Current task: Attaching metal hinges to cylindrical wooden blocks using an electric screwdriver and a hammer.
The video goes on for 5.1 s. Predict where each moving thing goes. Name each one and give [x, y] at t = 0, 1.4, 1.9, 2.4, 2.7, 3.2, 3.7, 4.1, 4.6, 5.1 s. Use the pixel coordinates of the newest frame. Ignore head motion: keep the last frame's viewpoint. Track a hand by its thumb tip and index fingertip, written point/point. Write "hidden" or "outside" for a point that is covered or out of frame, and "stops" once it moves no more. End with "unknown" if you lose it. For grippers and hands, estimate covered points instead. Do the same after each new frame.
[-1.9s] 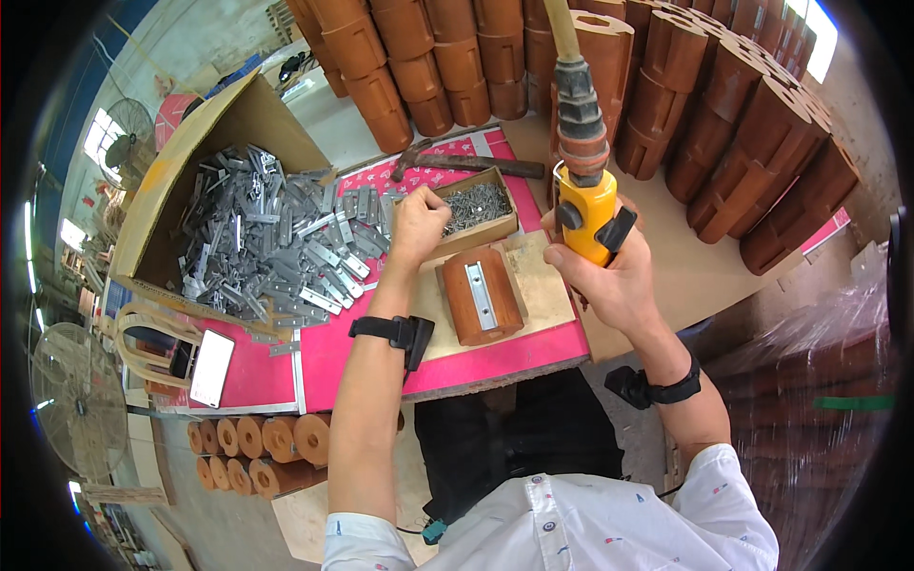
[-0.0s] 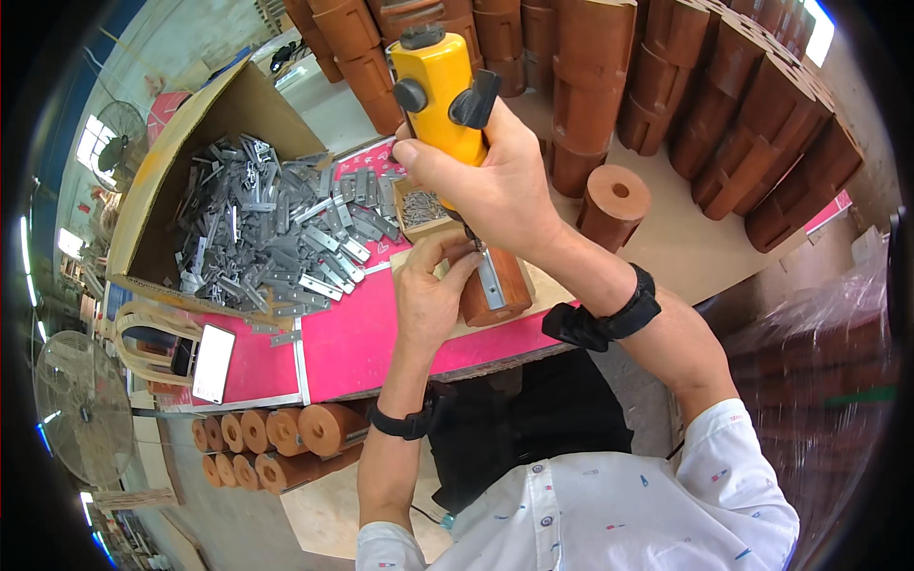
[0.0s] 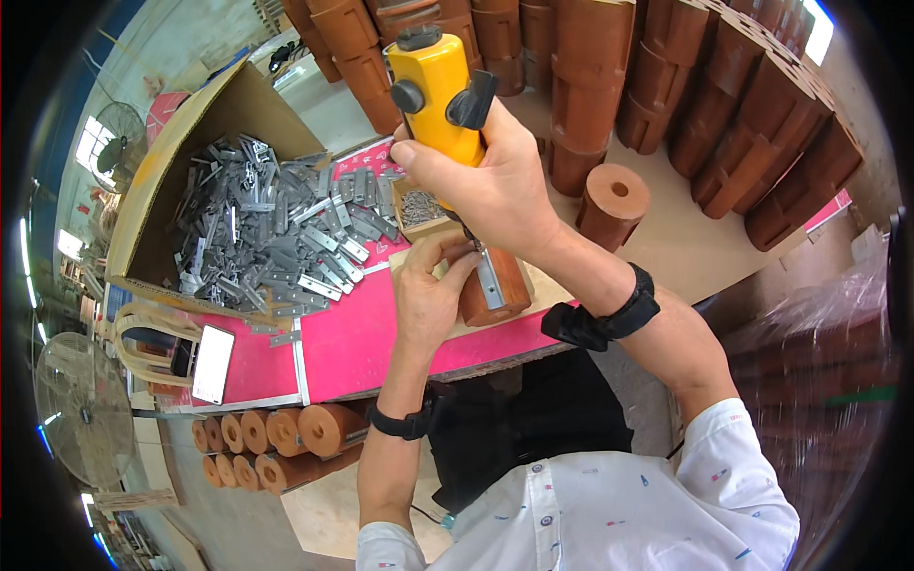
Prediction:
yellow power screwdriver: [437, 103] [440, 122] [467, 128] [495, 123] [494, 124] [492, 123] [490, 120] [485, 111] [490, 126] [465, 136]
left hand: [473, 259]/[464, 237] [515, 322]/[463, 224] [516, 323]/[465, 224] [449, 198]/[447, 189] [459, 199]/[463, 197] [463, 188]/[459, 187] [440, 220]/[436, 219] [452, 298]/[452, 282] [492, 296]/[485, 267] [484, 290]/[478, 270]
right hand: [395, 158]/[422, 115] [396, 183]/[424, 122] [415, 191]/[440, 139] [461, 154]/[457, 139] [458, 161]/[461, 129] [456, 156]/[458, 133] [455, 151]/[457, 129] [428, 148]/[442, 112] [433, 176]/[440, 142] [416, 184]/[428, 146]

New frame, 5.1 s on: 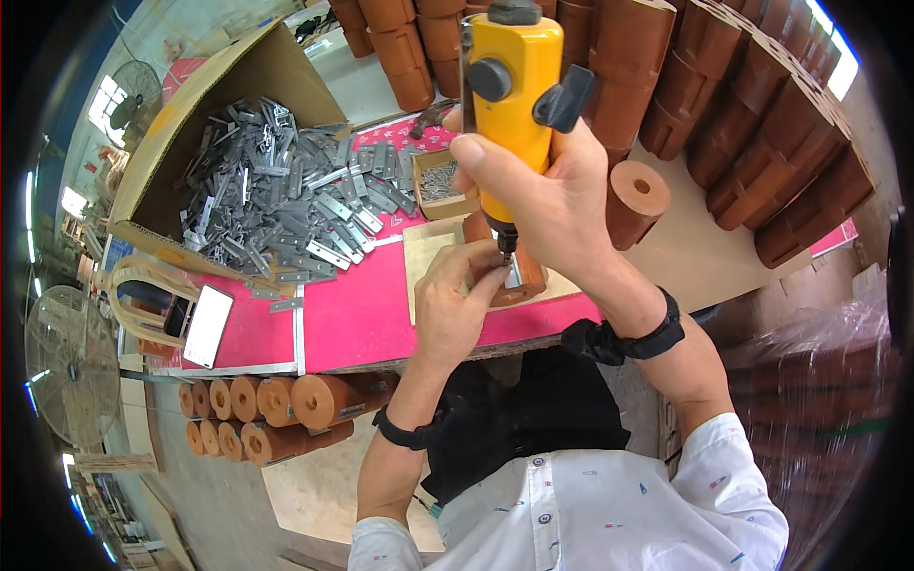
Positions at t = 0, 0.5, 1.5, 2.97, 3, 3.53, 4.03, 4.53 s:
yellow power screwdriver: [511, 107] [501, 114] [501, 116] [633, 203] [635, 209] [649, 228] [635, 217] [634, 219]
cylindrical wooden block with metal hinge: [510, 261] [510, 261] [495, 271] [527, 253] [526, 254] [523, 257] [323, 480] [361, 428]
left hand: [500, 271]/[497, 250] [500, 269]/[499, 252] [522, 308]/[490, 218] [532, 296]/[536, 214] [534, 295]/[538, 219] [538, 289]/[535, 210] [329, 488]/[308, 442] [349, 426]/[360, 422]
right hand: [458, 146]/[472, 113] [453, 160]/[477, 121] [444, 178]/[482, 120] [590, 238]/[607, 189] [593, 244]/[609, 194] [621, 248]/[627, 213] [606, 235]/[610, 178] [603, 235]/[608, 180]

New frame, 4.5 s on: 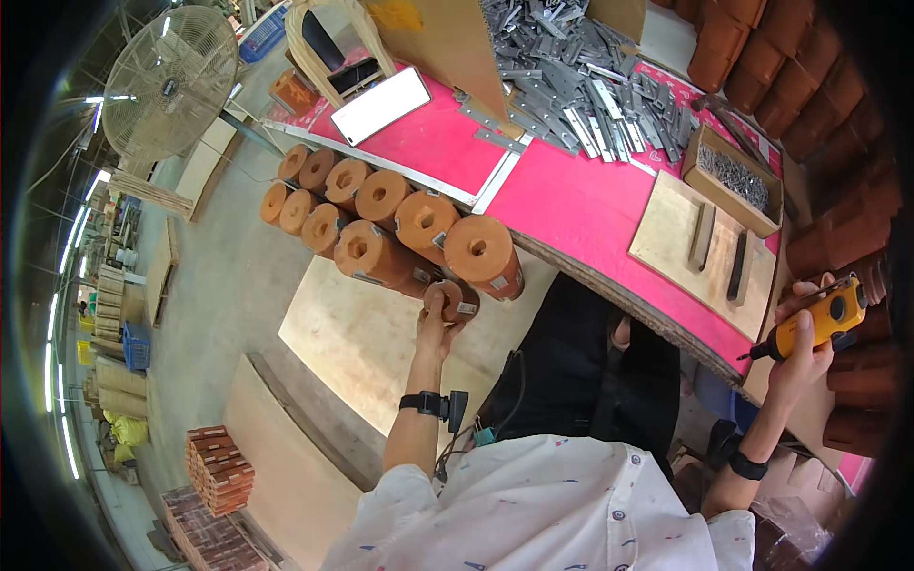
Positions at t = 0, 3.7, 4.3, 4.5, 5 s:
yellow power screwdriver: [820, 318] [810, 318] [818, 330] [824, 343] [837, 376]
right hand: [801, 311]/[821, 276] [786, 314]/[808, 282] [794, 323]/[815, 293] [801, 337]/[821, 310] [809, 366]/[830, 348]

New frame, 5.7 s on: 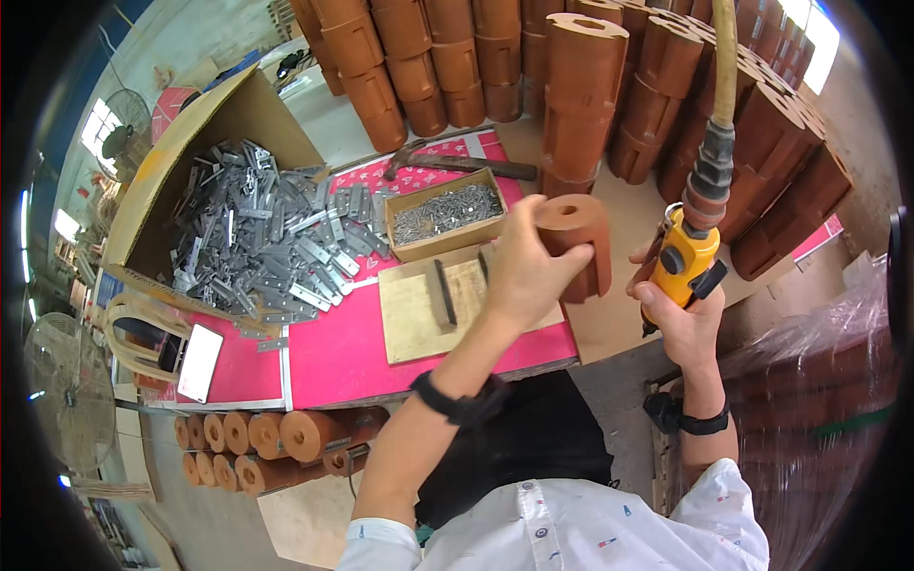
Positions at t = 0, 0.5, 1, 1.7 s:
yellow power screwdriver: [683, 261] [580, 269] stops
cylindrical wooden block: [574, 247] [471, 283] stops
left hand: [578, 251]/[537, 200] [463, 259]/[432, 239] [479, 329]/[446, 240] [409, 271]/[388, 233]
right hand: [637, 287]/[649, 250] [539, 304]/[552, 256] stops

